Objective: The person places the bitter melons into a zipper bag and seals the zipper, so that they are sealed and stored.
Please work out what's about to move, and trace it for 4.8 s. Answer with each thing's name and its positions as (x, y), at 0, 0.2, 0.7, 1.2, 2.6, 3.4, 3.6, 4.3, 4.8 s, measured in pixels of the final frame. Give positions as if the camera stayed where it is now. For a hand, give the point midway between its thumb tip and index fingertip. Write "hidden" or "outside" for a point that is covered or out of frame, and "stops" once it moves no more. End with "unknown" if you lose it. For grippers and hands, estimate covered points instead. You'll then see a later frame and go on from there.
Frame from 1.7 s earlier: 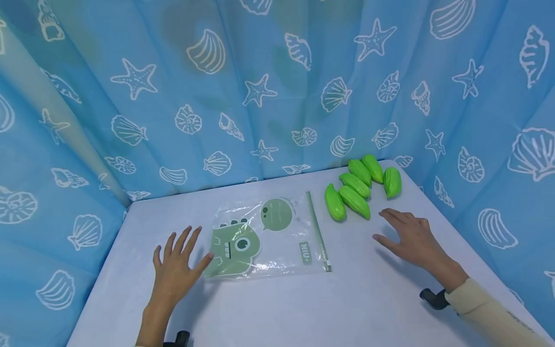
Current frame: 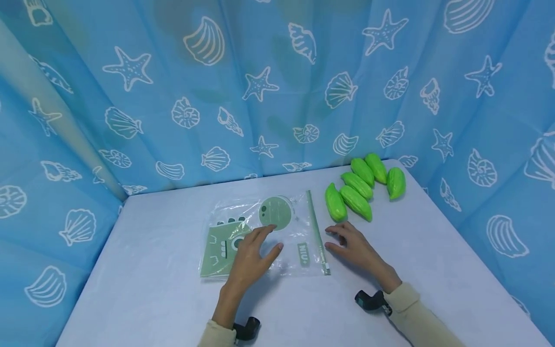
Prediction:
clear zipper bag with green dinosaur print: (264, 237) (264, 237) (258, 237) (256, 236) (254, 234) (253, 233) (253, 233) stops
green bitter melon: (336, 203) (336, 203) (336, 203) (336, 203) (336, 203) (336, 203) (336, 203) (335, 202) (333, 186)
left hand: (283, 232) (289, 231) (301, 231) (311, 227) (292, 223) (298, 224) (297, 223) (296, 221) (295, 219)
right hand: (328, 235) (325, 236) (317, 232) (315, 231) (312, 233) (321, 222) (333, 213) (343, 210) (346, 190)

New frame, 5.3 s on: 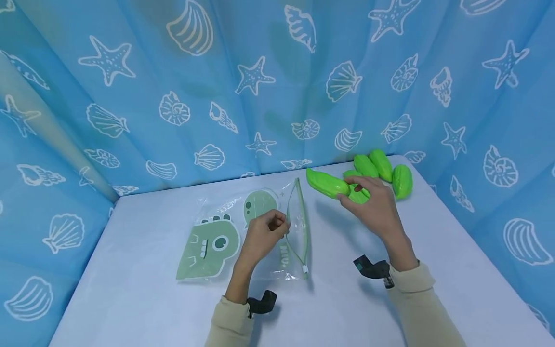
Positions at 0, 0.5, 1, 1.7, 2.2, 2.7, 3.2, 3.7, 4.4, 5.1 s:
clear zipper bag with green dinosaur print: (245, 233) (244, 234) (243, 234) (242, 232) (244, 234) (242, 234) (237, 233) (234, 233) stops
green bitter melon: (327, 184) (321, 194) (320, 211) (303, 213) (291, 212) (283, 227) (270, 223) (254, 231) (240, 241) (240, 241)
left hand: (293, 221) (292, 220) (291, 221) (286, 216) (286, 212) (280, 209) (267, 205) (258, 205) stops
right hand: (344, 188) (341, 196) (338, 209) (320, 211) (298, 210) (318, 199) (365, 198) (371, 207) (369, 208) (373, 205)

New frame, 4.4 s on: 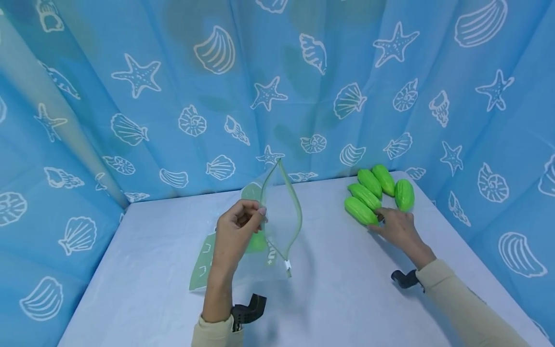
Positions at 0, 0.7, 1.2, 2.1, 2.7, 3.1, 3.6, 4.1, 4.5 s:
green bitter melon: (361, 211) (364, 209) (358, 206) (346, 203) (338, 205) (332, 206) (327, 203) (325, 203) (323, 205)
left hand: (269, 209) (271, 209) (273, 209) (275, 210) (277, 211) (279, 213) (279, 211) (284, 213) (287, 214)
right hand: (373, 218) (377, 215) (374, 212) (366, 210) (358, 210) (352, 209) (349, 207) stops

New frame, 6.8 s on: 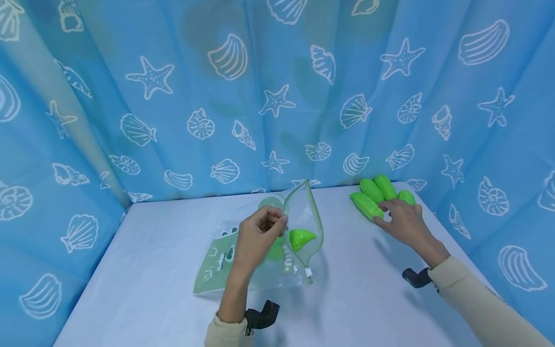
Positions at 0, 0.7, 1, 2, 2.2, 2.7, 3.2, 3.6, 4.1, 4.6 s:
green bitter melon: (367, 206) (365, 203) (365, 202) (362, 208) (360, 205) (351, 207) (345, 207) (338, 211) (335, 212) (330, 218)
right hand: (376, 211) (375, 210) (375, 211) (378, 216) (375, 215) (368, 213) (364, 214) (360, 218) (358, 218) (354, 224)

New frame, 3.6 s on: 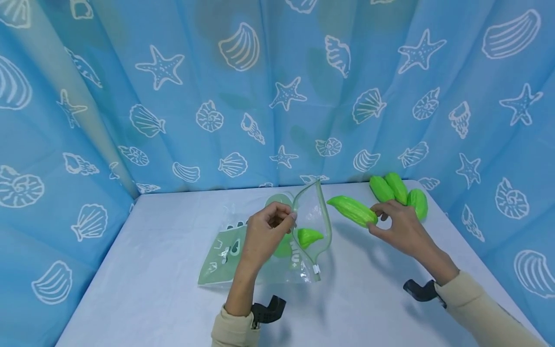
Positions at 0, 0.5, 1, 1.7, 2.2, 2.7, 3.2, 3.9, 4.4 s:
green bitter melon: (353, 211) (351, 211) (347, 217) (344, 217) (348, 211) (355, 202) (336, 216) (307, 226) (305, 225)
right hand: (371, 217) (368, 217) (365, 223) (363, 222) (367, 216) (376, 209) (356, 217) (338, 203) (397, 186)

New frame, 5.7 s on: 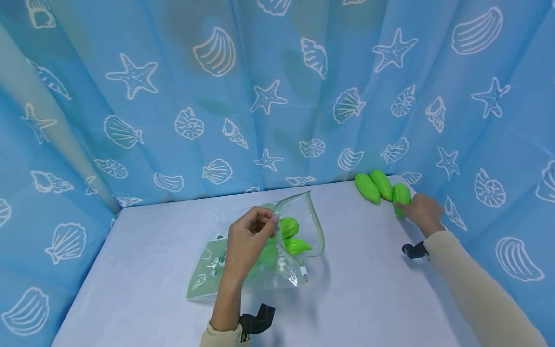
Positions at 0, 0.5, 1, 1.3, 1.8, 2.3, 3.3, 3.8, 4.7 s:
green bitter melon: (287, 227) (282, 230) (267, 249) (266, 250) (265, 252) stops
green bitter melon: (401, 199) (417, 191) (402, 184) (380, 187) (346, 202) (324, 216) (301, 226) (296, 231) (293, 233)
right hand: (403, 209) (422, 203) (411, 190) (393, 191) (366, 203) (344, 215) (317, 220) (306, 222) (321, 209)

